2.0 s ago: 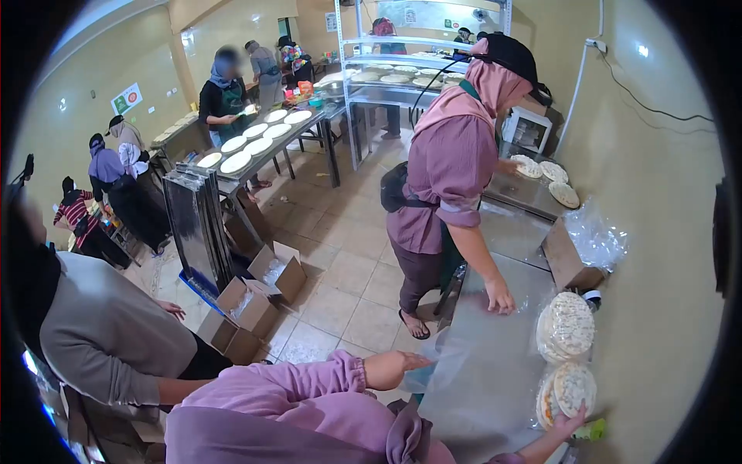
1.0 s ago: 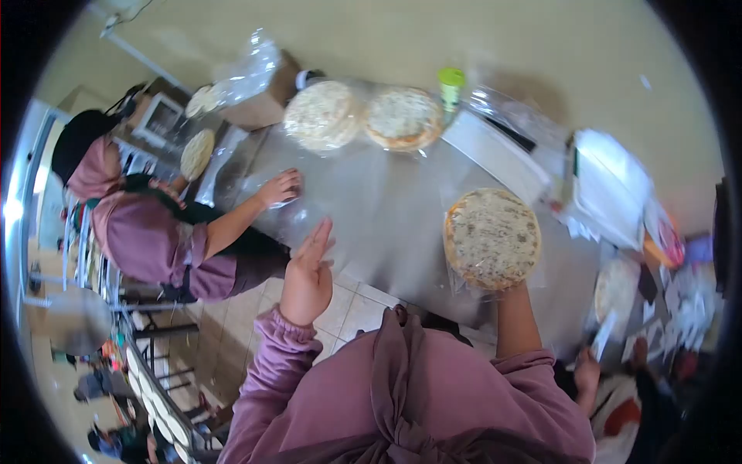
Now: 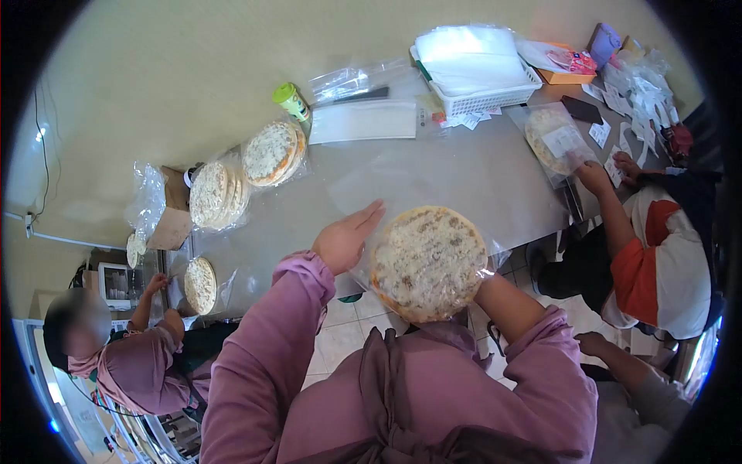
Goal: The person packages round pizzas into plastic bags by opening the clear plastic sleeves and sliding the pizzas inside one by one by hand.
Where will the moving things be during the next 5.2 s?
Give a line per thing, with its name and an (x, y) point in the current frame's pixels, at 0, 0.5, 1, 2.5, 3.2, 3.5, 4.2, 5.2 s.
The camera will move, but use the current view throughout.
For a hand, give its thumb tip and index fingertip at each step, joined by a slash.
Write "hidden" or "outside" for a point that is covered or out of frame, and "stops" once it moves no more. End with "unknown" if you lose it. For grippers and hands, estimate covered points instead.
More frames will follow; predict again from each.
round cheese pizza: (429, 263) (427, 221) (403, 218) (493, 163) stops
clear plastic bag: (388, 203) (387, 198) (380, 215) (498, 134) stops
clear plastic bag: hidden hidden hidden (480, 66) (464, 70) (402, 233) (278, 374) (260, 377)
left hand: (358, 240)/(382, 208) (366, 238)/(367, 227) (391, 263)/(386, 264) (455, 200)/(451, 199) (407, 170)/(383, 139) (388, 237)/(384, 225) (262, 389)/(264, 383) (226, 391)/(227, 389)
right hand: (469, 220)/(443, 211) (456, 200)/(427, 190) (447, 196)/(420, 190) (481, 79)/(478, 67) (439, 107)/(443, 104) (400, 236)/(399, 226) (277, 345)/(280, 339) (243, 336)/(249, 328)

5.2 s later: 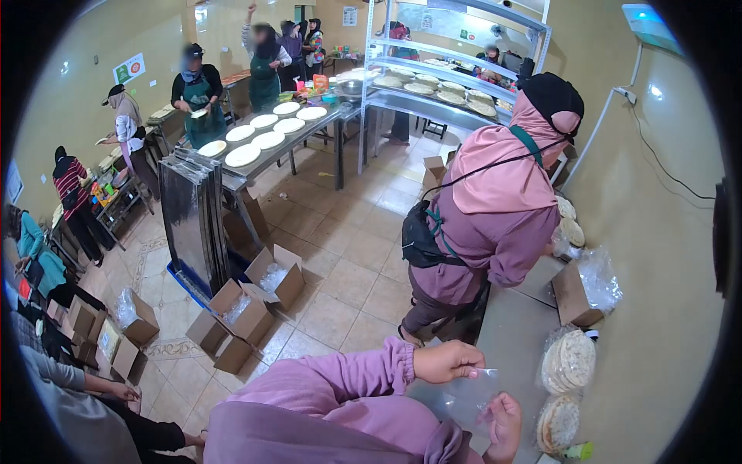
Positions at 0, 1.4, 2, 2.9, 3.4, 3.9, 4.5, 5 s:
round cheese pizza: (559, 422) (559, 422) (556, 418) (560, 437) outside outside outside outside
clear plastic bag: (460, 397) (505, 415) (499, 421) (505, 421) (493, 426) outside outside outside
left hand: (478, 377)/(476, 372) (488, 393)/(503, 397) (484, 393)/(502, 398) (473, 404)/(495, 399) (480, 399)/(499, 397) (513, 459)/outside outside outside
right hand: (494, 401)/(493, 406) (526, 428)/(524, 426) (550, 440)/(547, 444) (564, 458)/(565, 453) outside outside outside outside

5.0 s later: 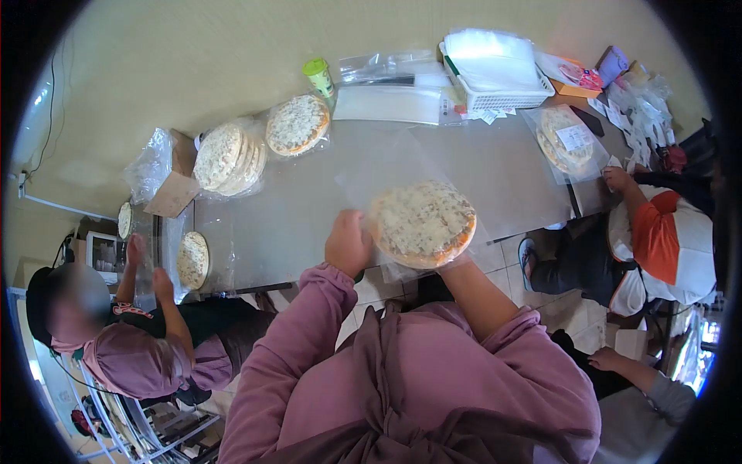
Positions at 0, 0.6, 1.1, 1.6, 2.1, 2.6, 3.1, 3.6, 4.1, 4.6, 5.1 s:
round cheese pizza: (422, 224) (410, 220) (408, 210) (517, 155) (517, 155) (517, 155) (517, 155) (517, 155) (517, 155) (517, 155) hidden
clear plastic bag: (397, 197) (393, 216) (404, 212) (519, 158) (519, 158) (519, 158) (519, 158) (519, 158) (519, 158) (519, 158) hidden
clear plastic bag: hidden hidden hidden hidden (496, 64) (497, 59) (454, 177) (377, 206) (302, 295) (307, 274) (288, 311)
left hand: (367, 229)/(365, 221) (393, 256)/(387, 258) (445, 256)/(439, 255) (483, 194)/(476, 196) (460, 170)/(456, 173) (459, 166)/(455, 167) (438, 168)/(435, 145) (349, 235)/(340, 236) (285, 289)/(293, 292) (273, 292)/(275, 290) (259, 311)/(249, 305)
right hand: (448, 202)/(421, 192) (445, 195)/(420, 191) (437, 205)/(423, 203) (562, 182)/(580, 178) (492, 80)/(492, 68) (497, 79)/(495, 73) (454, 156)/(449, 151) (429, 180)/(433, 178) (314, 258)/(327, 255) (315, 248)/(327, 235) (284, 280)/(305, 279)

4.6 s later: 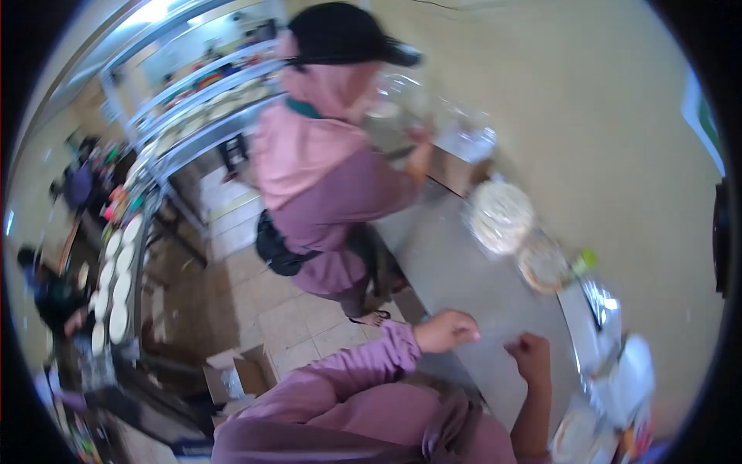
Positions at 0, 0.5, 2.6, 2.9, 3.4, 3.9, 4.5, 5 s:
round cheese pizza: (543, 263) (543, 263) (530, 269) (534, 265) (534, 264) (582, 307) (572, 404) (519, 432)
clear plastic bag: (493, 354) (462, 346) (433, 376) (431, 372) (443, 349) (504, 270) (603, 320) (552, 352)
left hand: (478, 337)/(475, 336) (452, 327)/(453, 317) (404, 387)/(405, 386) (398, 383)/(401, 370) (409, 357)/(418, 328) (472, 291)/(486, 247) (568, 321)/(595, 304) (536, 352)/(554, 347)
right hand: (508, 349)/(519, 353) (482, 338)/(486, 353) (544, 282)/(545, 284) (554, 268)/(549, 267) (552, 270)/(547, 265) (597, 299)/(589, 281) (584, 326)/(571, 307) (541, 430)/(535, 412)

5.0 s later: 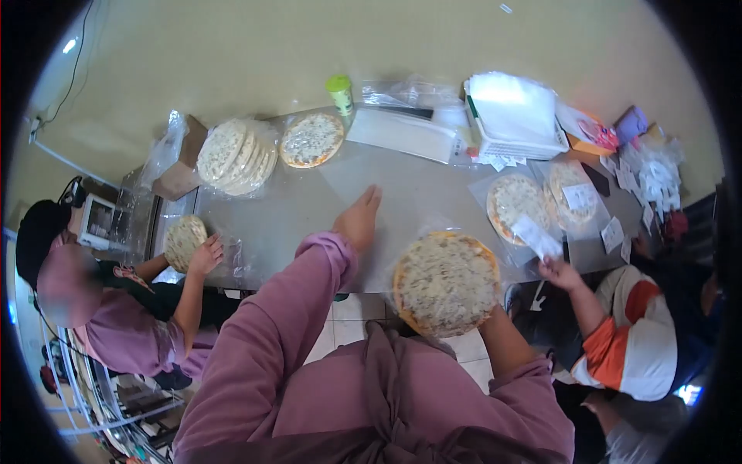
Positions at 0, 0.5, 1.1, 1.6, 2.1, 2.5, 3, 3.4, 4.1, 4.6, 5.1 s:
round cheese pizza: (446, 283) (430, 263) (414, 243) (404, 245) (417, 239) (576, 187) stops
clear plastic bag: (388, 191) (388, 216) (393, 225) (384, 241) (412, 239) (578, 191) stops
clear plastic bag: hidden hidden hidden hidden hidden hidden (517, 102) (514, 107) (382, 178) (292, 257) (282, 302)
left hand: (364, 216)/(378, 190) (343, 235)/(374, 213) (366, 261)/(361, 258) (388, 291)/(381, 290) (430, 304)/(424, 300) (448, 267)/(445, 264) (424, 232)/(422, 232) (424, 231)/(421, 228) (342, 214)/(356, 211) (300, 245)/(293, 248) (285, 288)/(275, 272)

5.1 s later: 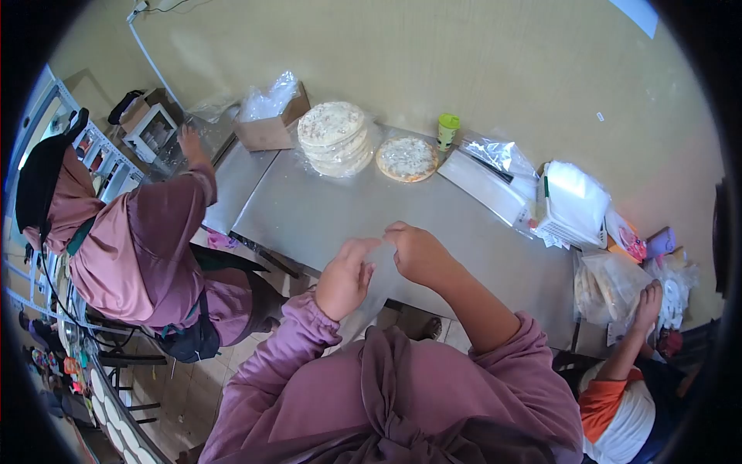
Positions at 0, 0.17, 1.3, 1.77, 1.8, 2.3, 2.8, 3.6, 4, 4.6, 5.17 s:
round cheese pizza: (407, 159) (407, 159) (404, 160) (403, 159) (404, 158) (444, 162) (512, 246) (475, 288) (477, 281) (452, 273) (448, 266)
clear plastic bag: (369, 284) (368, 278) (387, 253) (386, 251) (386, 252) (384, 253) (433, 189) (465, 239) (459, 253) (435, 264) (444, 266)
left hand: (380, 272)/(380, 255) (357, 285)/(366, 264) (353, 282)/(360, 249) (352, 279)/(357, 245) (352, 280)/(356, 245) (340, 275)/(344, 238) (395, 204)/(408, 170) (434, 249)/(465, 243) (430, 268)/(434, 259) (429, 301)/(424, 300) (449, 323)/(443, 319)
right hand: (397, 254)/(390, 247) (391, 249)/(381, 232) (421, 164)/(429, 166) (416, 153)/(412, 154) (416, 154)/(412, 153) (471, 163)/(455, 156) (531, 240)/(514, 227) (508, 282)/(492, 263) (509, 283)/(495, 262) (489, 270)/(469, 255) (462, 273)/(449, 265)

